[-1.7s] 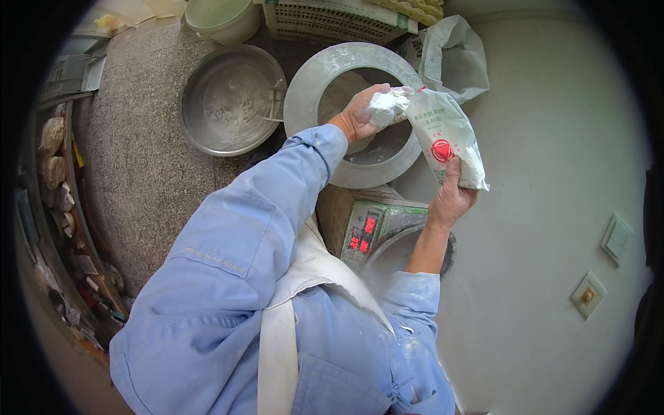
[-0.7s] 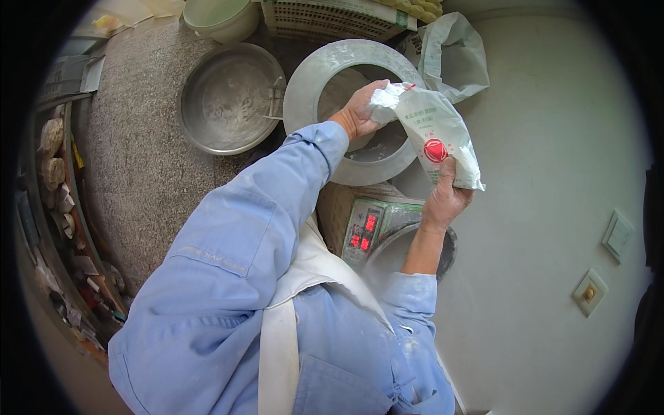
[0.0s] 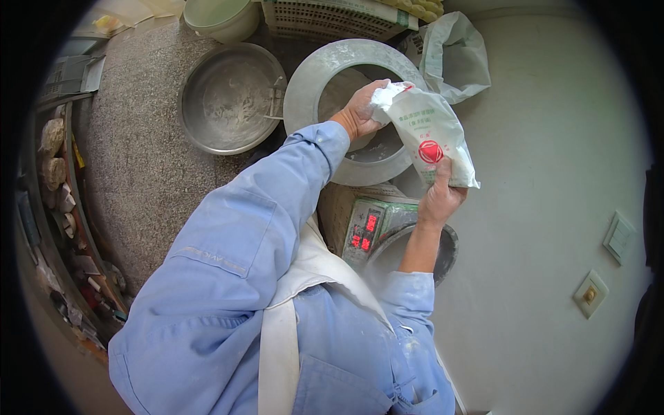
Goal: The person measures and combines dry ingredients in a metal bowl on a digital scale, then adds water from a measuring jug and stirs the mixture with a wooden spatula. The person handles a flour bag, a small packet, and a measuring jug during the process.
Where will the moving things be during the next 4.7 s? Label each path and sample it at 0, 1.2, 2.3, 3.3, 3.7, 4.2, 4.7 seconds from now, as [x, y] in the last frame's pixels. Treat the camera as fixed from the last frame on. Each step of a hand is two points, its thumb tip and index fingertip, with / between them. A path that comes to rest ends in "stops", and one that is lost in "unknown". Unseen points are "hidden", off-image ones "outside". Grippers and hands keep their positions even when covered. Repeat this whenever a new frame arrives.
white powder bag with red logo: [432, 135] [448, 151] [449, 205] [403, 330] [390, 304] stops
left hand: [388, 81]/[409, 86] [378, 81]/[400, 86] [305, 94]/[308, 97] [328, 84]/[334, 78] [327, 63]/[315, 53] [319, 55]/[311, 52] [304, 50]/[304, 53]
right hand: [446, 159]/[453, 152] [459, 176]/[465, 165] [446, 226]/[440, 214] [396, 317]/[400, 310] [382, 300]/[385, 293] [372, 299]/[367, 301] [370, 310]/[369, 310]

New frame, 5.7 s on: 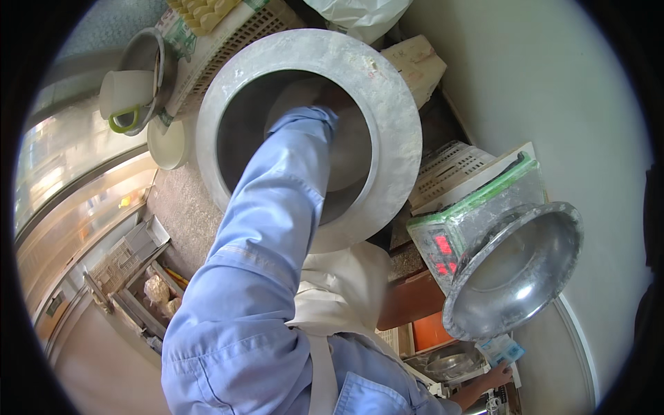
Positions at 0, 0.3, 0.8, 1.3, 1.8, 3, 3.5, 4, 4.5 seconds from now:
blue and white packet: [500, 350] [506, 339] [523, 320] [543, 317] [584, 317] [153, 288] [170, 286] [185, 284] [186, 281]
dull metal basin: [143, 81] [143, 81] [143, 81] [143, 81] [143, 81] [143, 81] [143, 81] [144, 79] [120, 82]
white measuring jug with green handle: [127, 96] [127, 96] [127, 96] [127, 96] [127, 96] [127, 96] [127, 96] [133, 81] [108, 79]
wooden spatula: hidden [154, 72] [154, 72] [154, 72] [154, 72] [154, 72] [154, 72] [165, 63] [138, 63]
left hand: [326, 108]/[324, 109] [362, 134]/[360, 135] [355, 149]/[352, 125] [328, 144]/[320, 120] [294, 142]/[264, 114] [160, 291]/[154, 290] unknown
right hand: [509, 360]/[506, 366] [510, 351]/[513, 358] [524, 331]/[529, 334] [548, 326]/[551, 327] [588, 334]/[589, 331] [161, 284]/[153, 279] [182, 93]/[187, 95] [182, 80]/[194, 74] [160, 79]/[167, 69]

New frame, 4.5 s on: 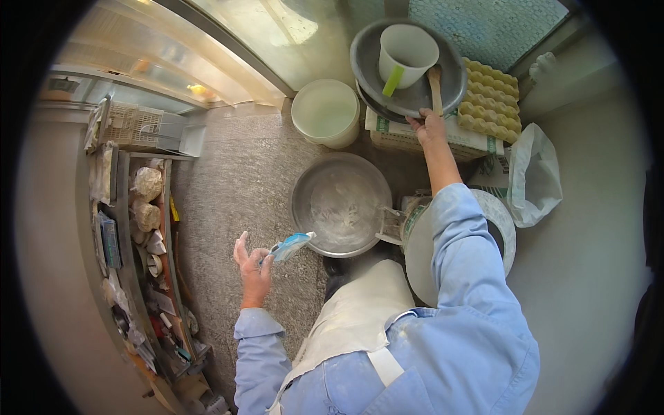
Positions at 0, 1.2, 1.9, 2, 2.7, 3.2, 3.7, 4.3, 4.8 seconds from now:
blue and white packet: [292, 245] [286, 236] [357, 342] [373, 371] [463, 409] outside outside outside outside
dull metal basin: [408, 71] [480, 253] [480, 264] stops
white measuring jug with green handle: [408, 56] [486, 253] [483, 269] stops
wooden spatula: [436, 89] [483, 284] stops
left hand: [271, 258]/[269, 257] [262, 235]/[259, 233] [335, 326]/[337, 327] [353, 354]/[357, 355] [466, 402]/[464, 396] outside outside outside [466, 393]/[466, 389]
right hand: [421, 109]/[425, 107] [465, 285]/[466, 283] [366, 331]/[383, 309] [366, 334]/[380, 309] [442, 396]/[445, 384] [434, 402]/[455, 390] [428, 412]/outside outside outside

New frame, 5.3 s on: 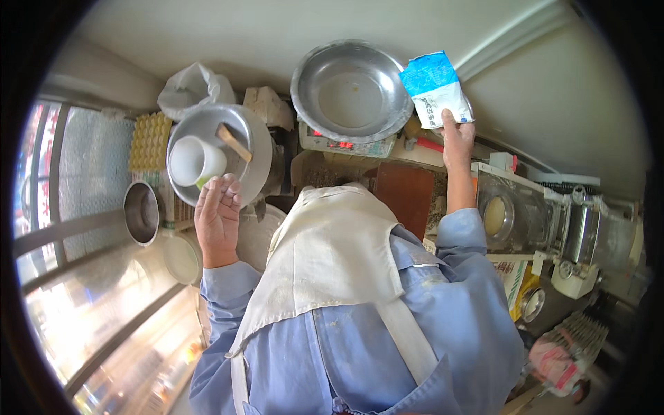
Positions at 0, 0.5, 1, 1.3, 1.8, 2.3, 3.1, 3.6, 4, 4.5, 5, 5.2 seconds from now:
blue and white packet: [437, 90] [398, 49] [416, 54] [429, 67] [407, 49] [412, 48] [423, 57] [418, 61] [413, 60] [410, 53] [410, 60] [407, 63]
left hand: [214, 186]/[218, 179] [192, 229]/[197, 221] [311, 151]/[319, 151] [331, 149]/[332, 141] [305, 179]/[311, 179] [267, 288]/[271, 287] stops
right hand: [447, 111]/[448, 102] [416, 65]/[420, 58] [435, 72]/[438, 66] [446, 84]/[451, 77] [426, 60]/[433, 56] [427, 56]/[436, 53] [441, 68]/[449, 65] [436, 71]/[446, 69] [433, 70]/[443, 69] [430, 63]/[439, 62] [429, 69]/[439, 67] [426, 71]/[436, 67]

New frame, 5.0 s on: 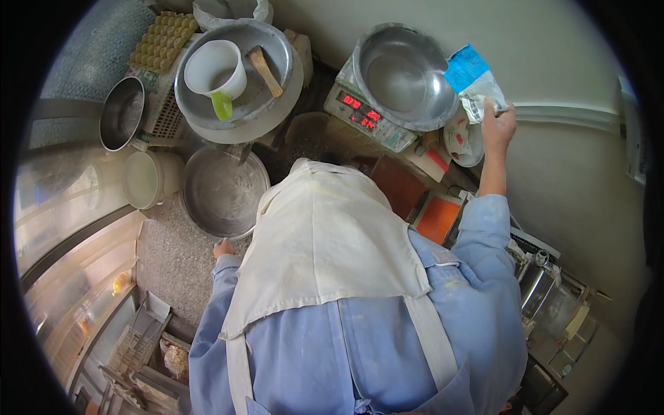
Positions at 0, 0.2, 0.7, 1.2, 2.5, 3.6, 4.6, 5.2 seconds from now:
blue and white packet: [474, 83] [471, 84] [470, 84] [474, 102] [459, 137] stops
large shiny steel bowl: [406, 77] [406, 77] [406, 77] [406, 77] [410, 73] [386, 142] [295, 163] [235, 209]
clear machine cover: [513, 256] [513, 256] [513, 256] [513, 256] [513, 256] [513, 256] [472, 250] [480, 248]
left hand: [226, 237]/[223, 240] [226, 237]/[223, 240] [226, 235]/[222, 238] [215, 236]/[217, 239] [243, 276]/[238, 281] [234, 221]/[234, 216] [301, 252]/[293, 227] [253, 286]/[246, 275]
right hand: [487, 100]/[494, 102] [484, 99]/[492, 101] [483, 98]/[489, 98] [480, 119]/[477, 108] [436, 125]/[435, 123] [410, 191]/[410, 185] [437, 252]/[432, 248] [439, 254]/[441, 252]

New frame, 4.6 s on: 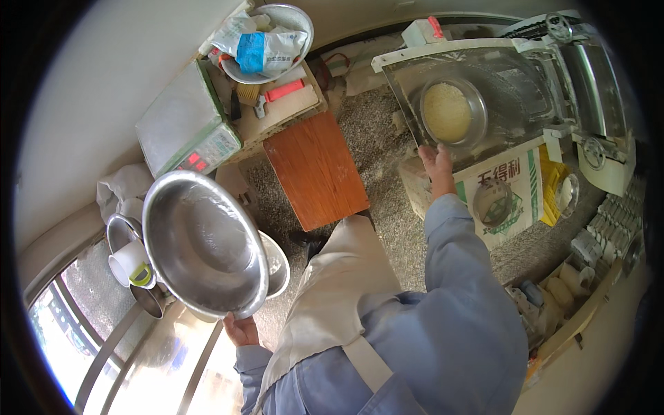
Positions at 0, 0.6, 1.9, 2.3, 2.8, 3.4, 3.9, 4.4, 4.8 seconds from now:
large shiny steel bowl: [205, 245] [214, 300] [274, 371] [273, 383] [267, 379] [230, 350] [223, 356] [237, 372] [250, 376]
small steel bowl of yellowish meal: [451, 113] [436, 110] [168, 115] [170, 115] [187, 103] [365, 88] [408, 108] [440, 126] [440, 126]
clear machine cover: [472, 104] [473, 94] [473, 94] hidden hidden hidden hidden [441, 99] [443, 102]
left hand: [230, 316]/[223, 298] [250, 345]/[246, 337] [302, 374]/[299, 366] [307, 387]/[303, 382] [302, 379]/[302, 376] [261, 358]/[260, 353] [252, 364]/[251, 358] [264, 377]/[261, 370] [276, 380]/[275, 374]
right hand: [440, 144]/[432, 144] [435, 149]/[437, 143] [271, 187]/[276, 187] [210, 121]/[213, 104] [226, 98]/[227, 94] [365, 120]/[379, 116] [395, 133]/[407, 135] [422, 134]/[429, 135] [424, 134]/[433, 134]

